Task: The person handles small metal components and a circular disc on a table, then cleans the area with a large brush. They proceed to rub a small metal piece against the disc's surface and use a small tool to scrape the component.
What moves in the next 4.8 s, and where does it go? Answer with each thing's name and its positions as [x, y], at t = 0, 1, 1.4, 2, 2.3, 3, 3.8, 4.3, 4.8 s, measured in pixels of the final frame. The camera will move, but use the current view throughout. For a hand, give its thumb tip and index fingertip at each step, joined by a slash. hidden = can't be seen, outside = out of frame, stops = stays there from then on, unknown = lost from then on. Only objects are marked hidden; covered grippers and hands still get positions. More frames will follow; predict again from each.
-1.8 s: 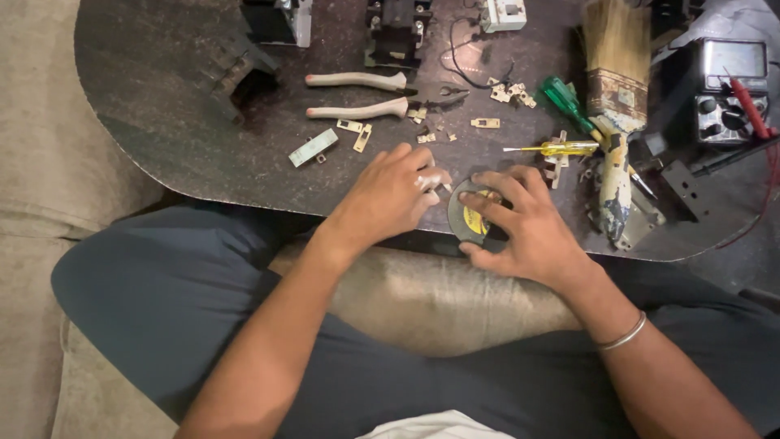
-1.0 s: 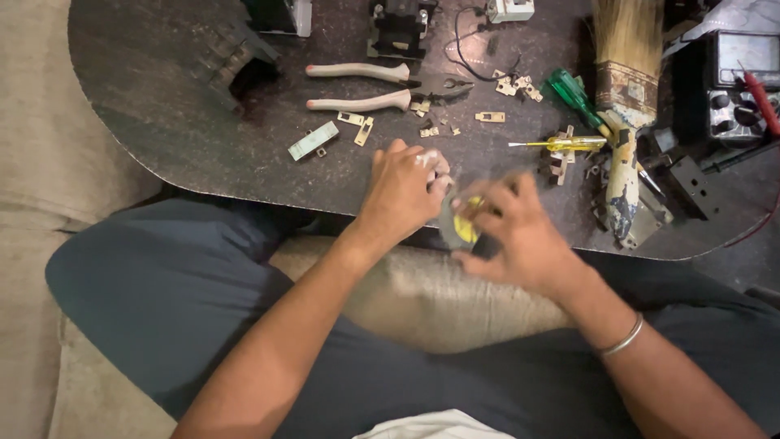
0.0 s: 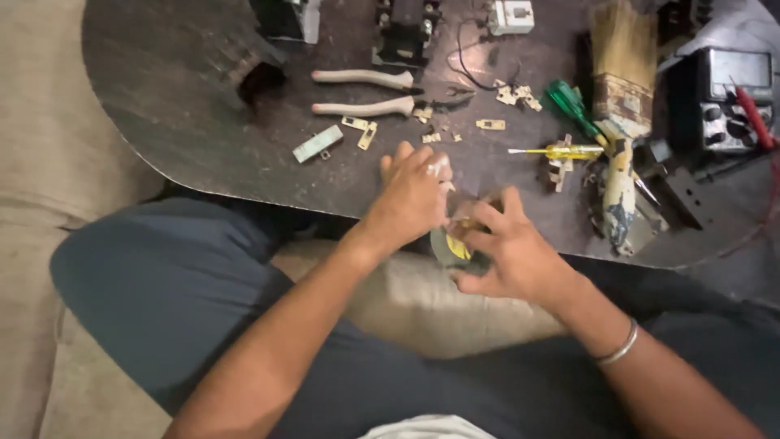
broken grey abrasive disc with yellow label: [456, 241] [471, 231] [487, 205] [487, 205] [487, 205] [487, 205] [488, 203] [489, 214] [487, 213]
small metal contact piece: [448, 187] [452, 188] [458, 177] [481, 177] [494, 176] [502, 190] [450, 176] [457, 176] [457, 194]
left hand: [444, 189]/[448, 177] [447, 188]/[449, 176] [451, 174]/[446, 167] [478, 182]/[473, 171] [470, 173]/[472, 157] [479, 187]/[483, 189] [451, 170]/[448, 165] [446, 190]/[455, 173] [453, 194]/[455, 185]
right hand: [467, 269]/[467, 227] [472, 262]/[475, 224] [484, 241]/[487, 197] [499, 195]/[492, 175] [514, 191]/[507, 174] [525, 197]/[530, 182] [479, 228]/[495, 166] [475, 259]/[488, 186] [475, 251]/[490, 188]

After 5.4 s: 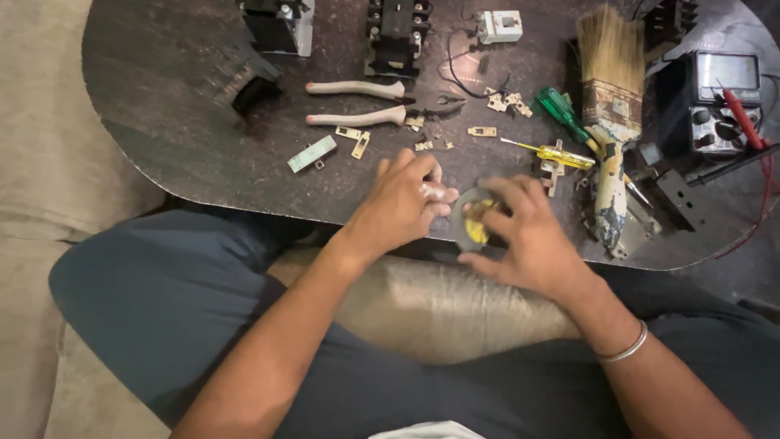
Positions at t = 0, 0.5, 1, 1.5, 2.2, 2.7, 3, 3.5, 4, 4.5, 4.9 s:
broken grey abrasive disc with yellow label: [477, 222] [481, 219] [483, 232] [478, 217] [530, 190] [454, 172] [450, 170] [448, 190] [441, 212] [452, 228] [455, 231]
small metal contact piece: [448, 202] [450, 203] [450, 209] [450, 210] [452, 214] [467, 218] [475, 219] [527, 226] [541, 212] [522, 214] [499, 234]
left hand: [446, 212]/[456, 199] [445, 211]/[451, 199] [445, 209]/[448, 198] [445, 207]/[450, 197] [460, 199]/[461, 174] [447, 175]/[448, 174] [446, 182]/[444, 172] [421, 220]/[445, 193] [424, 207]/[442, 179] [437, 254]/[453, 200] [442, 220]/[437, 214]
right hand: [466, 262]/[469, 215] [471, 264]/[473, 220] [469, 273]/[468, 238] [474, 274]/[466, 241] [562, 178]/[552, 182] [465, 215]/[474, 195] [472, 218]/[481, 194] [521, 217]/[514, 200] [533, 206]/[528, 188] [514, 204]/[517, 185] [483, 239]/[490, 205]

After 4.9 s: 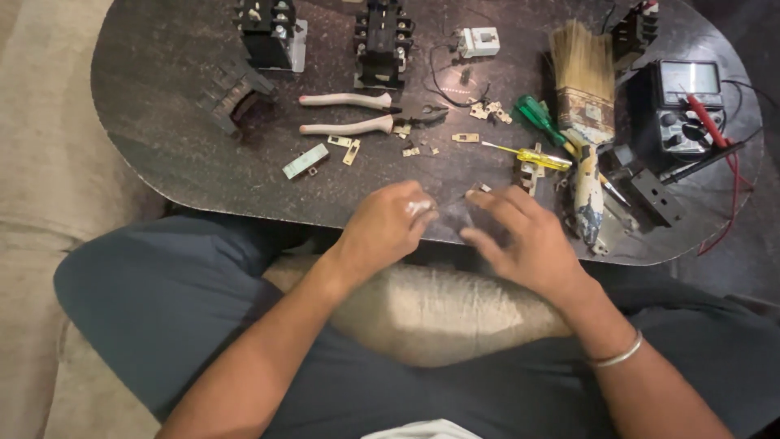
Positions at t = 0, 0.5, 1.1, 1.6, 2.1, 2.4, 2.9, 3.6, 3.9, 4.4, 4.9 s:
broken grey abrasive disc with yellow label: [446, 231] [450, 234] [454, 239] [454, 234] [454, 218] [450, 245] [466, 236] [460, 204] [433, 193] [435, 198] [450, 204]
left hand: [433, 218]/[428, 214] [378, 137]/[367, 113] [412, 169]/[399, 158] [410, 155]/[400, 148] [415, 173]/[403, 169] [417, 167]/[405, 159] [415, 169]/[405, 167] [447, 200]/[456, 190] [426, 181]/[434, 176] [434, 190]/[437, 185] [453, 209]/[459, 195]
right hand: [470, 233]/[476, 202] [556, 255]/[547, 258] [477, 256]/[475, 274] [481, 267]/[472, 278] [470, 243]/[466, 264] [476, 270]/[470, 284] [490, 263]/[488, 277] [471, 256]/[483, 259] [484, 214]/[491, 188] [493, 199]/[493, 186] [501, 198]/[496, 187]

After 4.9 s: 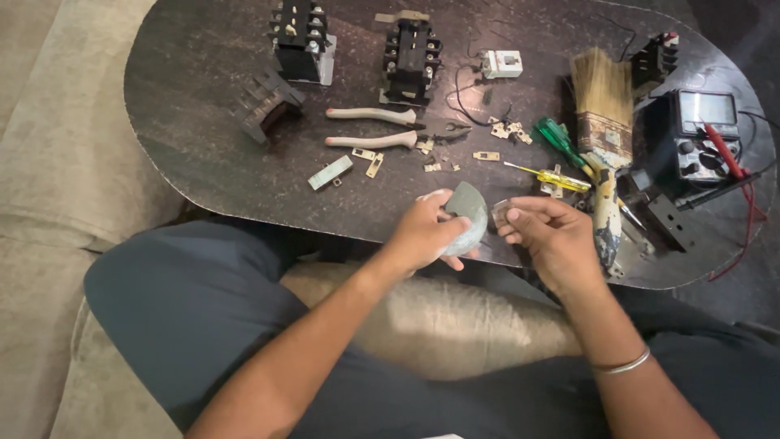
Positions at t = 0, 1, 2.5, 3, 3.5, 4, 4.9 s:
small metal contact piece: [501, 213] [482, 221] [486, 220] [499, 205] [494, 215] [492, 215] [483, 222]
left hand: [468, 222]/[473, 208] [473, 222]/[465, 197] [473, 224]/[482, 208] [475, 231]/[484, 213] [472, 225]/[484, 220] [473, 221]/[485, 221] [473, 209]/[482, 208]
right hand: [515, 214]/[511, 202] [482, 220]/[495, 223] [495, 214]/[503, 219] [513, 199]/[521, 208] [508, 206]/[514, 218] [507, 209]/[515, 222] [486, 221]/[496, 231]

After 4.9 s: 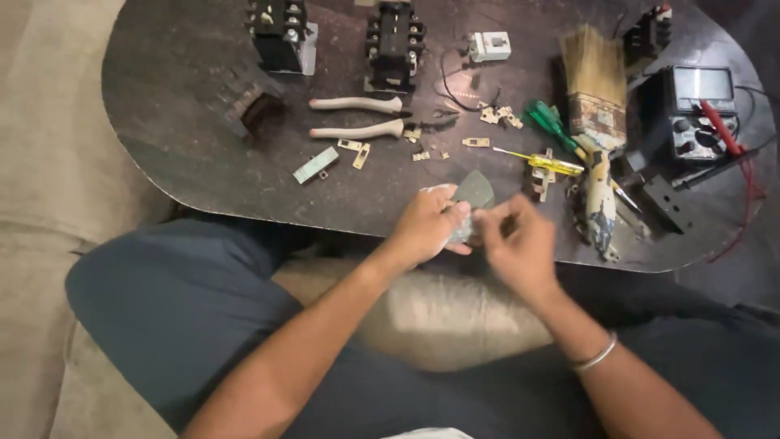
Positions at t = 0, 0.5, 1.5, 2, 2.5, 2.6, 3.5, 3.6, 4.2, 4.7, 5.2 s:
broken grey abrasive disc with yellow label: [470, 202] [465, 205] [468, 205] [472, 202] [465, 202] [468, 201] [464, 204] [467, 201] [464, 202] [462, 183] [458, 184]
small metal contact piece: [475, 216] [482, 202] [476, 205] [466, 226] [466, 219] [477, 209] [482, 199] [462, 223] [498, 213] [487, 213] [476, 215]
left hand: [468, 202]/[477, 200] [467, 202]/[479, 201] [463, 204]/[474, 202] [469, 201]/[480, 199] [468, 199]/[477, 200] [465, 199]/[474, 197] [460, 202]/[469, 205] [464, 200]/[472, 202] [460, 195]/[474, 199] [463, 197]/[471, 181] [463, 201]/[467, 183]
right hand: [481, 213]/[492, 224] [496, 194]/[503, 205] [488, 203]/[498, 211] [468, 226]/[482, 232] [471, 216]/[486, 224] [484, 202]/[495, 214] [499, 191]/[510, 202] [467, 222]/[481, 228] [505, 210]/[511, 209] [501, 220]/[497, 215] [489, 216]/[491, 204]

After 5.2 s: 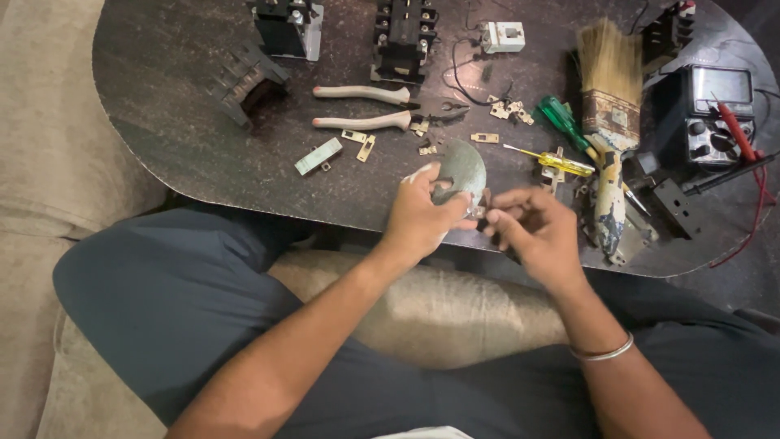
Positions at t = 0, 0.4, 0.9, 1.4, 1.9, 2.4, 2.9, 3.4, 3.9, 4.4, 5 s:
broken grey abrasive disc with yellow label: [462, 178] [459, 187] [464, 186] [470, 186] [473, 189] [477, 182] [473, 180] [473, 187] [472, 184] [471, 177] [481, 178]
small metal contact piece: [479, 211] [496, 200] [469, 201] [477, 200] [474, 203] [477, 191] [477, 186] [479, 191] [482, 182] [476, 183] [471, 198]
left hand: [467, 196]/[472, 178] [459, 198]/[468, 183] [456, 184]/[473, 190] [460, 183]/[473, 195] [465, 186]/[471, 200] [465, 184]/[480, 174] [466, 187]/[476, 175] [465, 191]/[475, 184] [466, 189]/[479, 187] [466, 182]/[481, 187] [469, 177]/[478, 184]
right hand: [493, 213]/[495, 201] [498, 202]/[506, 199] [489, 234]/[467, 203] [491, 235]/[475, 205] [492, 230]/[471, 200] [487, 219]/[473, 191] [491, 216]/[476, 190] [489, 224]/[477, 200] [493, 210]/[479, 187] [486, 221]/[475, 189] [478, 226]/[466, 205]

